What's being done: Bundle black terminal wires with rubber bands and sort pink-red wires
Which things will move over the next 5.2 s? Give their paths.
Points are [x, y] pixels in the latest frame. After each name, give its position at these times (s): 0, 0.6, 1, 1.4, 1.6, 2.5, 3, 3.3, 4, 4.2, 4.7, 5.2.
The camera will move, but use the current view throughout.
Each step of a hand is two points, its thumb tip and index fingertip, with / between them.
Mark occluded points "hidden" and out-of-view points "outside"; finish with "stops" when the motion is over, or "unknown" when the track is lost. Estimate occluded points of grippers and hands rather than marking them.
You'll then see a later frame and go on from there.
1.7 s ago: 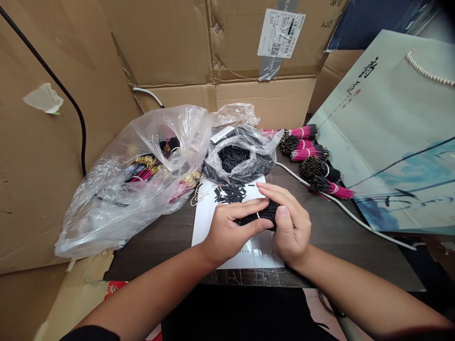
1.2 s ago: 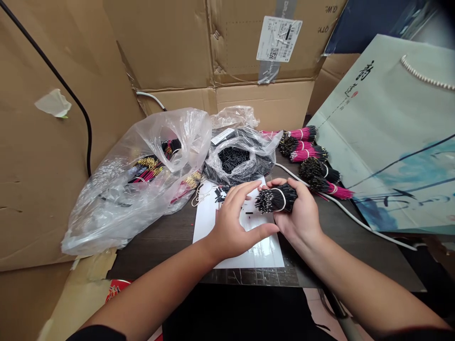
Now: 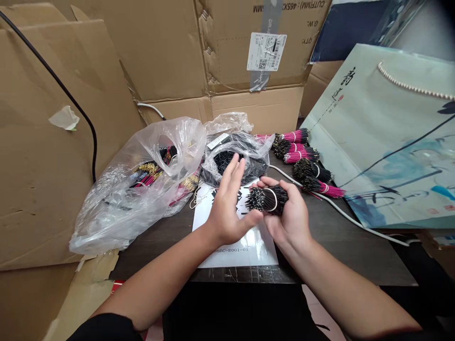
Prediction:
black wire bundle with gold terminals and rubber band: [267, 199] [254, 205] [242, 203] [252, 200] [253, 203] [242, 195] [241, 194] [240, 194] [238, 197] [244, 199] [243, 207] [241, 204]
left hand: [262, 214]/[250, 163] [238, 181]/[255, 187] [230, 178]/[240, 186] [238, 195]/[250, 188] [246, 203]/[246, 194] [239, 201]/[234, 189] [241, 202]/[235, 188] [243, 200]/[234, 187] [239, 200]/[235, 188] [235, 200]/[234, 188] [239, 215]/[249, 195] [241, 211]/[246, 195]
right hand: [281, 181]/[267, 179] [275, 205]/[264, 167] [233, 231]/[258, 172] [248, 207]/[262, 171] [250, 213]/[261, 172] [250, 199]/[255, 190] [253, 198]/[254, 191] [250, 201]/[251, 195] [250, 205]/[244, 198] [252, 208]/[251, 185] [244, 222]/[244, 179] [247, 212]/[245, 193]

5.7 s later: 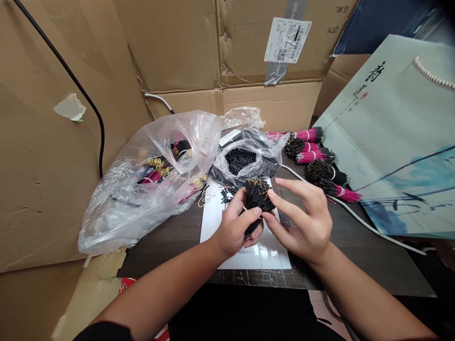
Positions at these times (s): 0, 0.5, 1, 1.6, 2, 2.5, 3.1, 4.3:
black wire bundle with gold terminals and rubber band: [257, 202] [254, 199] [257, 199] [254, 196] [258, 198] [256, 199] [258, 201] [271, 208]
left hand: [263, 206]/[259, 198] [262, 205]/[256, 193] [262, 210]/[253, 188] [260, 209]/[251, 185] [263, 213]/[256, 189] [264, 210]/[255, 188] [258, 209]/[258, 190] [248, 193]/[276, 212]
right hand: [267, 209]/[269, 196] [271, 206]/[270, 200] [266, 211]/[273, 215] [273, 212]/[265, 207] [266, 212]/[268, 209] [273, 214]/[264, 212] [270, 208]/[279, 179] [258, 217]/[270, 179]

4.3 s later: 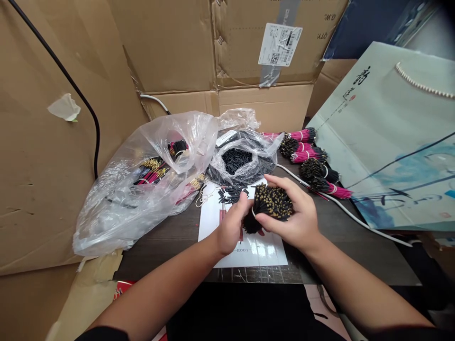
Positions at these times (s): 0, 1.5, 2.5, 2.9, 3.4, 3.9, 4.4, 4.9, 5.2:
black wire bundle with gold terminals and rubber band: [267, 206] [272, 209] [263, 213] [261, 214] [259, 212] [260, 211] [259, 209] [258, 209] [255, 209]
left hand: [244, 191]/[272, 210] [276, 219]/[273, 224] [262, 199]/[267, 222] [256, 205]/[263, 214] [258, 200]/[260, 213] [260, 202]/[262, 215] [261, 202]/[263, 213] [260, 206]/[262, 216] [257, 203]/[259, 217]
right hand: [254, 214]/[265, 177] [300, 196]/[265, 173] [282, 193]/[260, 174] [272, 214]/[269, 195] [271, 211]/[268, 194] [268, 212]/[271, 195] [271, 210]/[268, 197] [270, 212]/[265, 199] [267, 212]/[262, 200]

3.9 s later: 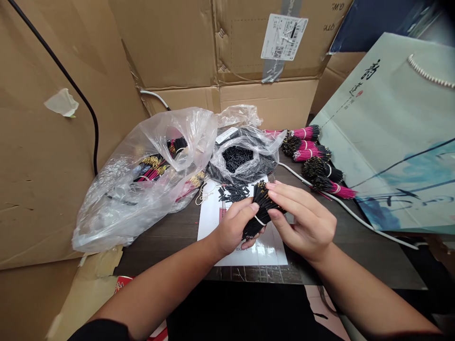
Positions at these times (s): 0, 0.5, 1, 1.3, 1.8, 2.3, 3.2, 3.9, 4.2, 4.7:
black wire bundle with gold terminals and rubber band: [259, 210] [259, 209] [257, 209] [255, 208] [263, 211] [262, 207] [261, 203] [272, 218] [263, 221] [254, 219]
left hand: [260, 201]/[262, 215] [261, 202]/[263, 212] [260, 206]/[262, 216] [257, 203]/[259, 216] [257, 208]/[260, 219] [260, 204]/[260, 216] [261, 202]/[259, 215] [278, 250]/[267, 249] [277, 246]/[259, 251] [256, 245]/[261, 245]
right hand: [268, 211]/[271, 194] [271, 210]/[268, 196] [270, 211]/[265, 198] [267, 212]/[262, 199] [267, 216]/[265, 186] [267, 213]/[270, 201] [266, 214]/[267, 199] [282, 228]/[260, 194] [264, 217]/[247, 198] [292, 250]/[237, 189]

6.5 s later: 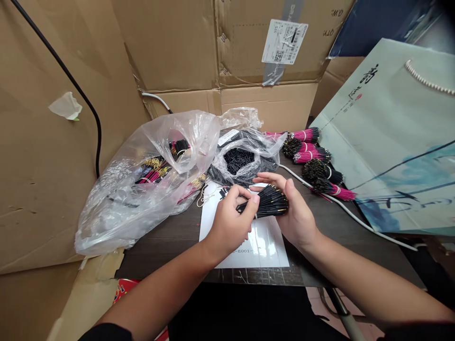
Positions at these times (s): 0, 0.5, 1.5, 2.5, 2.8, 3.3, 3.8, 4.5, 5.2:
black wire bundle with gold terminals and rubber band: [265, 202] [269, 201] [267, 206] [267, 216] [266, 216] [266, 217] [283, 210] [282, 202] [269, 205]
left hand: [259, 196]/[251, 203] [281, 228]/[262, 190] [287, 220]/[265, 178] [293, 230]/[283, 201] [287, 228]/[283, 206] [280, 225]/[274, 190] [285, 259]/[260, 178] [283, 206]/[276, 194] [277, 215]/[269, 199]
right hand: [286, 178]/[260, 176] [279, 180]/[268, 186] [272, 190]/[259, 192] [266, 195]/[260, 194] [268, 198]/[261, 196] [268, 198]/[256, 197] [298, 187]/[282, 186] [323, 199]/[298, 171] [282, 189]/[270, 169]

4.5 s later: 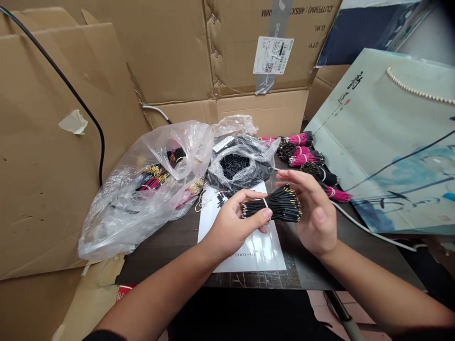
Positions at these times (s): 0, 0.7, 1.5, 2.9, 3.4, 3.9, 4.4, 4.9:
black wire bundle with gold terminals and rubber band: [273, 206] [262, 208] hidden hidden hidden hidden hidden hidden
large clear plastic bag of wire bundles: [148, 186] [148, 186] [148, 186] [145, 191] [146, 190] [154, 187] stops
left hand: [274, 209]/[268, 197] [270, 218]/[263, 203] [246, 202]/[244, 183] [178, 208]/[172, 196] [190, 216]/[184, 209] [215, 211]/[211, 205] [211, 217]/[201, 213] [168, 212]/[165, 211]
right hand: [307, 201]/[287, 175] [272, 193]/[262, 173] unknown

